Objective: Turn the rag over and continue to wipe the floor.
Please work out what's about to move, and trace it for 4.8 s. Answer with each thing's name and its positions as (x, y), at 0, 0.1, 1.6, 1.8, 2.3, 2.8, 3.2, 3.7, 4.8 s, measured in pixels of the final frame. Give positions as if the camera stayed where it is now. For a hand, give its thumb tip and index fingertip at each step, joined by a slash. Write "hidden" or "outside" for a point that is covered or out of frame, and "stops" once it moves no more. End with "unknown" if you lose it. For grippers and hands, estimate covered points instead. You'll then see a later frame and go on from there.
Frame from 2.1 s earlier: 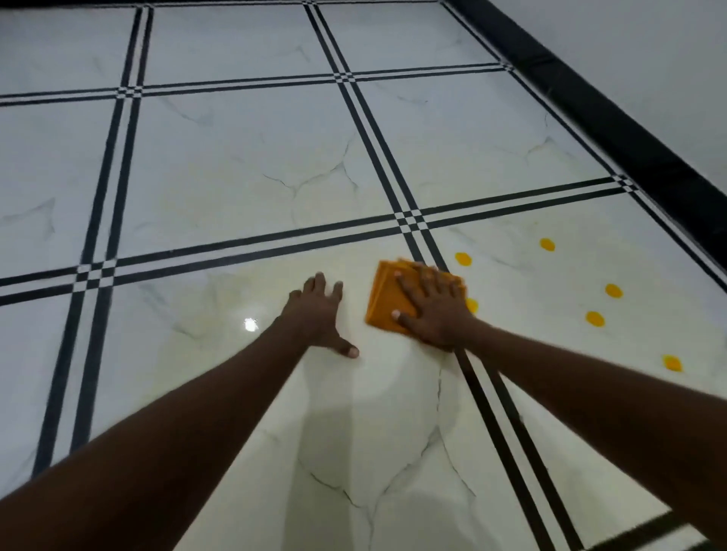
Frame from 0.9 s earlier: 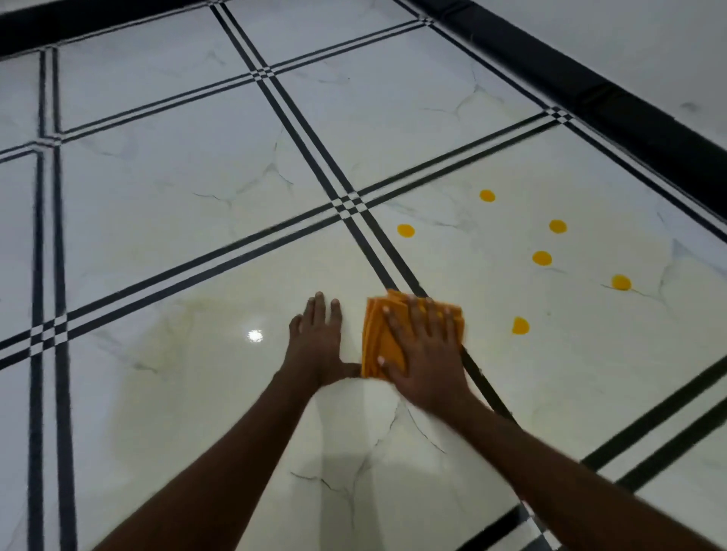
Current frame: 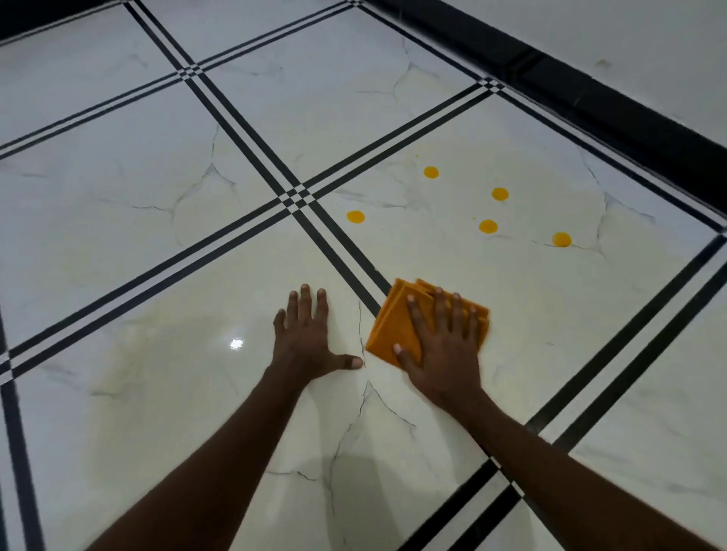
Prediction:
orange cloth rag: (427, 326) (416, 295) (449, 260) (445, 265) (393, 228) (426, 202) (432, 179) (402, 184) (455, 209)
left hand: (363, 359)/(320, 287) (361, 358)/(318, 287) (332, 322)/(311, 284) (308, 283)/(297, 260) (312, 283)/(301, 217) (311, 282)/(293, 212) (343, 268)/(318, 200) (339, 267)/(309, 197) (418, 284)/(393, 210)
right hand: (400, 345)/(420, 298) (392, 313)/(405, 271) (433, 274)/(441, 267) (384, 307)/(380, 283) (366, 243)/(377, 212) (392, 204)/(416, 182) (403, 182)/(422, 163) (366, 183)/(388, 161) (421, 214)/(438, 187)

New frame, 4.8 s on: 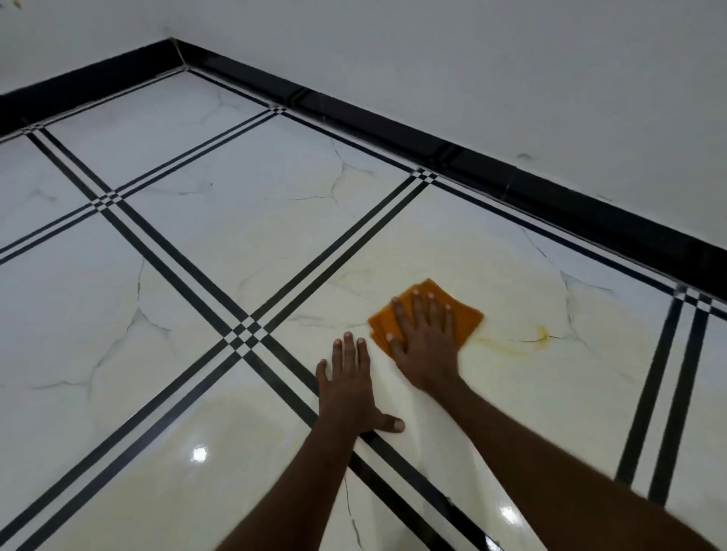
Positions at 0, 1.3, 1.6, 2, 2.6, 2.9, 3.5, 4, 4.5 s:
orange cloth rag: (425, 320) (561, 405) (548, 357) (449, 367) (360, 397) (364, 352) (287, 409) (538, 406) (560, 440)
left hand: (405, 422)/(358, 335) (421, 457)/(384, 360) (368, 488)/(331, 387) (320, 484)/(269, 390) (300, 484)/(263, 393) (298, 483)/(235, 404) (267, 501)/(215, 429) (398, 503)/(355, 406) (407, 516)/(366, 408)
right hand: (390, 333)/(400, 297) (510, 397)/(540, 362) (506, 354)/(528, 330) (411, 383)/(425, 344) (329, 433)/(330, 381) (329, 372)/(340, 332) (248, 462)/(247, 406) (489, 410)/(510, 370) (496, 440)/(532, 393)

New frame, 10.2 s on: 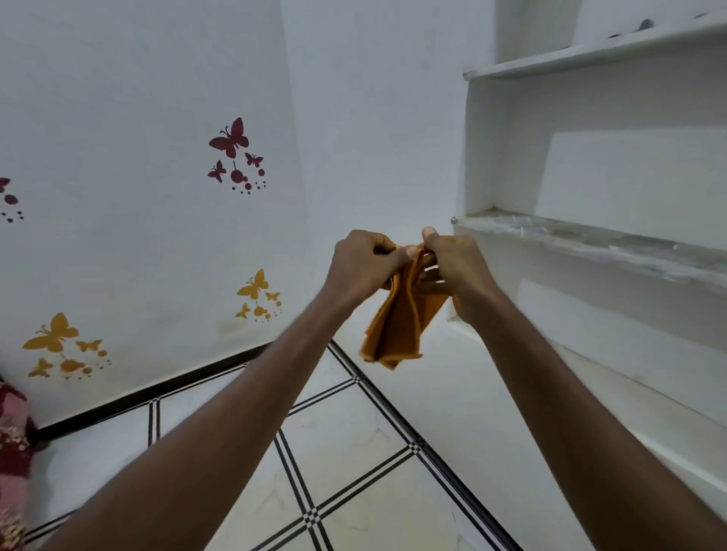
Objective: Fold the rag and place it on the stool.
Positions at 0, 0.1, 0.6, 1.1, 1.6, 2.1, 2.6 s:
orange cloth rag: (404, 304) (415, 314) (515, 425) hidden hidden hidden hidden
left hand: (414, 248)/(403, 264) (424, 266)/(401, 276) (456, 306)/(459, 312) unknown
right hand: (424, 230)/(416, 260) (436, 233)/(415, 268) (578, 403)/(496, 390) unknown

